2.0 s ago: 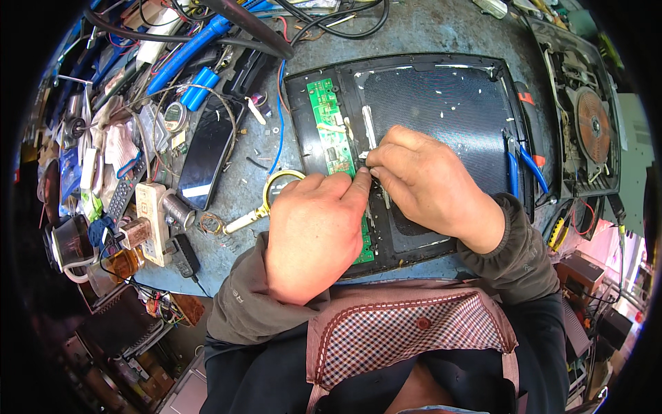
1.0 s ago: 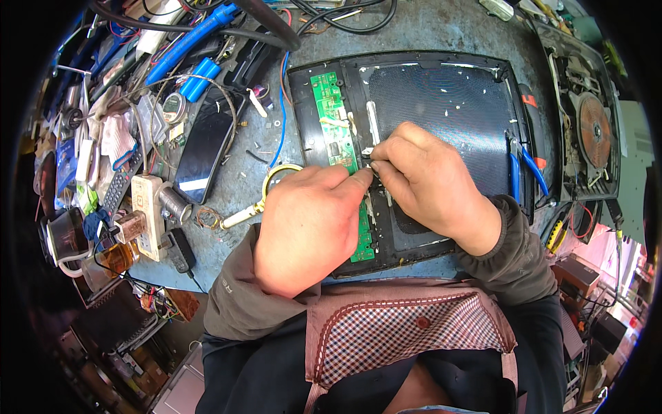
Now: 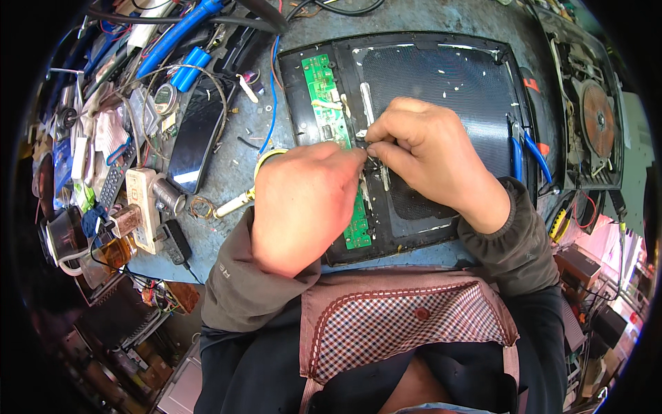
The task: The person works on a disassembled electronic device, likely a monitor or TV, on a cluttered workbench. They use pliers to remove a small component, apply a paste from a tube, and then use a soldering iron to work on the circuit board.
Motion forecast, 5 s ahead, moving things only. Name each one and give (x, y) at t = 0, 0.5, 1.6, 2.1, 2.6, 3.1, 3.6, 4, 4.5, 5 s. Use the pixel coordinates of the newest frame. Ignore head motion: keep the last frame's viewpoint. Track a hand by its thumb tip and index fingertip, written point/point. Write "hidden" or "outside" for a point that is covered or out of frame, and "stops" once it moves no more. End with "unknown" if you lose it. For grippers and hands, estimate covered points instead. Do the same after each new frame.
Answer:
soldering iron with clear handle and yellow collar: (623, 240) (623, 240) (623, 240) (623, 240) (623, 240) (623, 240) (623, 240) (616, 256) (620, 284) (564, 178)
metal soldering iron stand with tray: (608, 217) (608, 217) (608, 217) (608, 217) (608, 217) (608, 217) (608, 217) (602, 217) (593, 221) (481, 127)
left hand: (350, 170)/(359, 156) (357, 159)/(353, 155) (343, 185)/(360, 161) (344, 185)/(366, 158) (201, 158)/(194, 147) (229, 128)/(220, 125) (187, 113)/(182, 118) (282, 168)/(285, 154) (332, 157)/(332, 149) (334, 165)/(336, 158)
right hand: (378, 146)/(375, 136) (375, 140)/(373, 137) (399, 155)/(380, 143) (401, 148)/(384, 135) (527, 227)/(531, 216) (499, 232)/(505, 225) (590, 210)/(600, 216) (583, 215)/(596, 225) (536, 215)/(575, 194) (450, 152)/(486, 113)

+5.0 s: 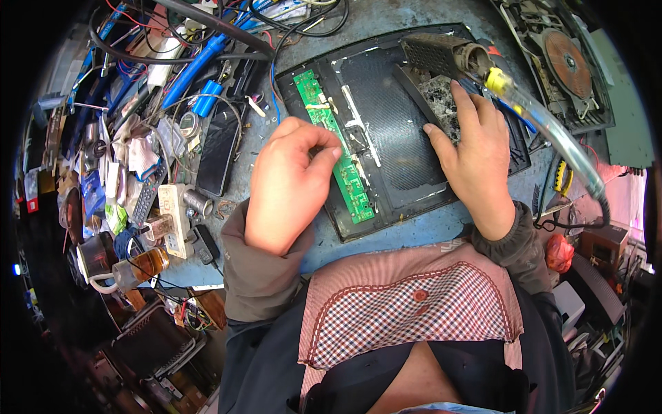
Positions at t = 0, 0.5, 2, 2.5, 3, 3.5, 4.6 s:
soldering iron with clear handle and yellow collar: (532, 112) (526, 116) (530, 180) (531, 170) (517, 172) (526, 142) (455, 195)
left hand: (331, 153)/(332, 148) (352, 147)/(352, 141) (306, 154)/(307, 139) (222, 179)/(219, 168) (238, 186)/(235, 175) (257, 177)/(252, 166) (334, 122)/(334, 112)
right hand: (432, 128)/(453, 85) (466, 124)/(484, 98) (512, 158)/(510, 152) (507, 148)/(507, 148) (494, 168)/(502, 147) (510, 144)/(509, 126) (424, 219)/(432, 181)

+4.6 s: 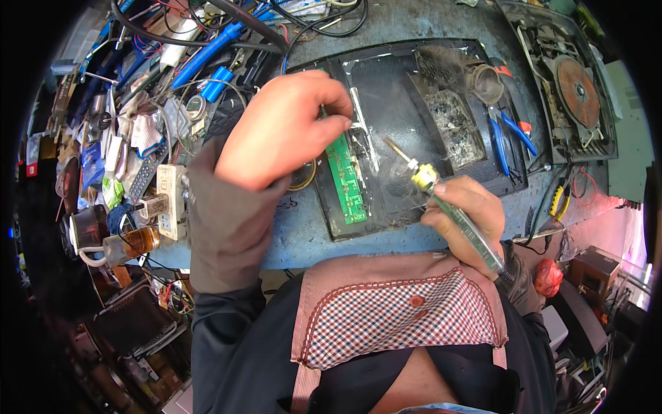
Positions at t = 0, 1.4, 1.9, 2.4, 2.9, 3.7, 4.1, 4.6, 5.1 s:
soldering iron with clear handle and yellow collar: (450, 207) (436, 214) (436, 213) stops
left hand: (340, 122)/(341, 112) (361, 141)/(357, 129) (360, 141)/(358, 130) (361, 141)/(358, 129) (362, 142)/(358, 129) (361, 141)/(357, 130) (362, 142)/(357, 130) (361, 142)/(356, 130) (352, 89)/(353, 84)
right hand: (416, 228)/(429, 191) (417, 219)/(427, 194) (415, 218)/(429, 193) (415, 217)/(430, 193) (416, 213)/(430, 192) stops

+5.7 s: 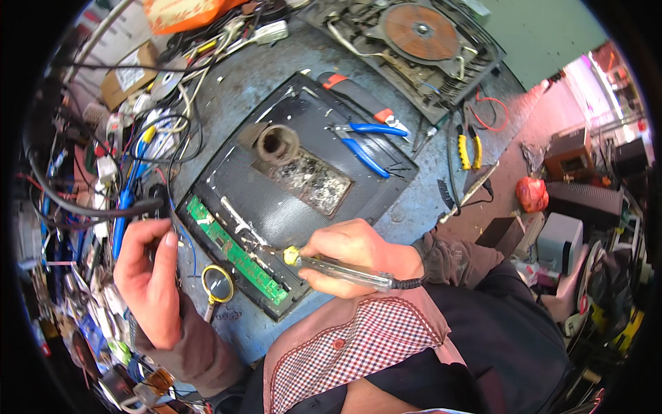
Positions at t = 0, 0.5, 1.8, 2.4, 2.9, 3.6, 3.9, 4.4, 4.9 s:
soldering iron with clear handle and yellow collar: (326, 268) (321, 267) (347, 267) (329, 258) stops
thin dark metal tool: (417, 132) (417, 132) hidden hidden (177, 272) (203, 262) (212, 261) (214, 260) (221, 263)
left hand: (168, 240)/(165, 229) (305, 238)/(342, 205) (407, 140)/(404, 140) (88, 332)/(74, 260) (148, 278)/(152, 258) (207, 256)/(205, 247) (218, 257)/(215, 249) (222, 255)/(219, 248) (235, 254)/(228, 249)
right hand: (307, 277)/(313, 261) (301, 277)/(313, 261) (314, 268)/(304, 266) (310, 267)/(313, 250) (317, 267)/(315, 248) stops

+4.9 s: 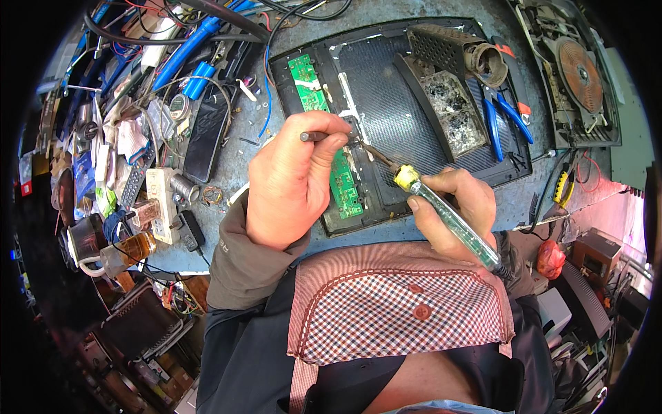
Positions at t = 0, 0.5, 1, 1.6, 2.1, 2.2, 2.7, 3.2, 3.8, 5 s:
thin dark metal tool: (323, 137) (335, 142) (336, 142) (341, 139) (340, 138) (340, 138) (341, 138) (341, 136) (331, 128) (315, 132)
left hand: (341, 136)/(339, 125) (352, 142)/(350, 131) (354, 142)/(353, 131) (357, 141)/(356, 130) (356, 140)/(355, 129) (356, 140)/(355, 129) (359, 140)/(355, 129) (357, 139)/(355, 129) (344, 128)/(342, 120) (333, 128)/(331, 122)

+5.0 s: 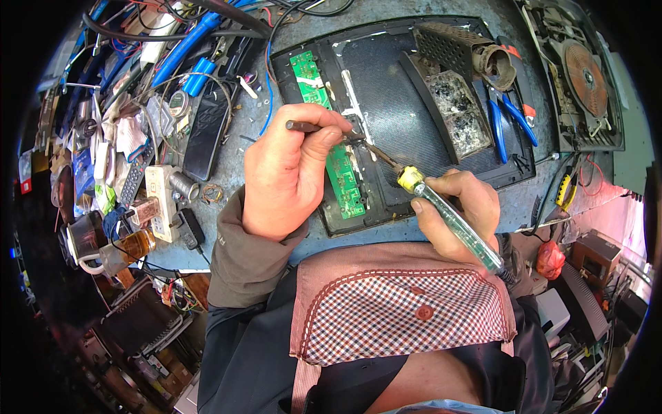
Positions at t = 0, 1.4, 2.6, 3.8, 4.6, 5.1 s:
left hand: (337, 127)/(336, 121) (332, 134)/(329, 126) (325, 137)/(327, 126) (334, 136)/(334, 128) (330, 137)/(330, 129) (335, 140)/(336, 132)

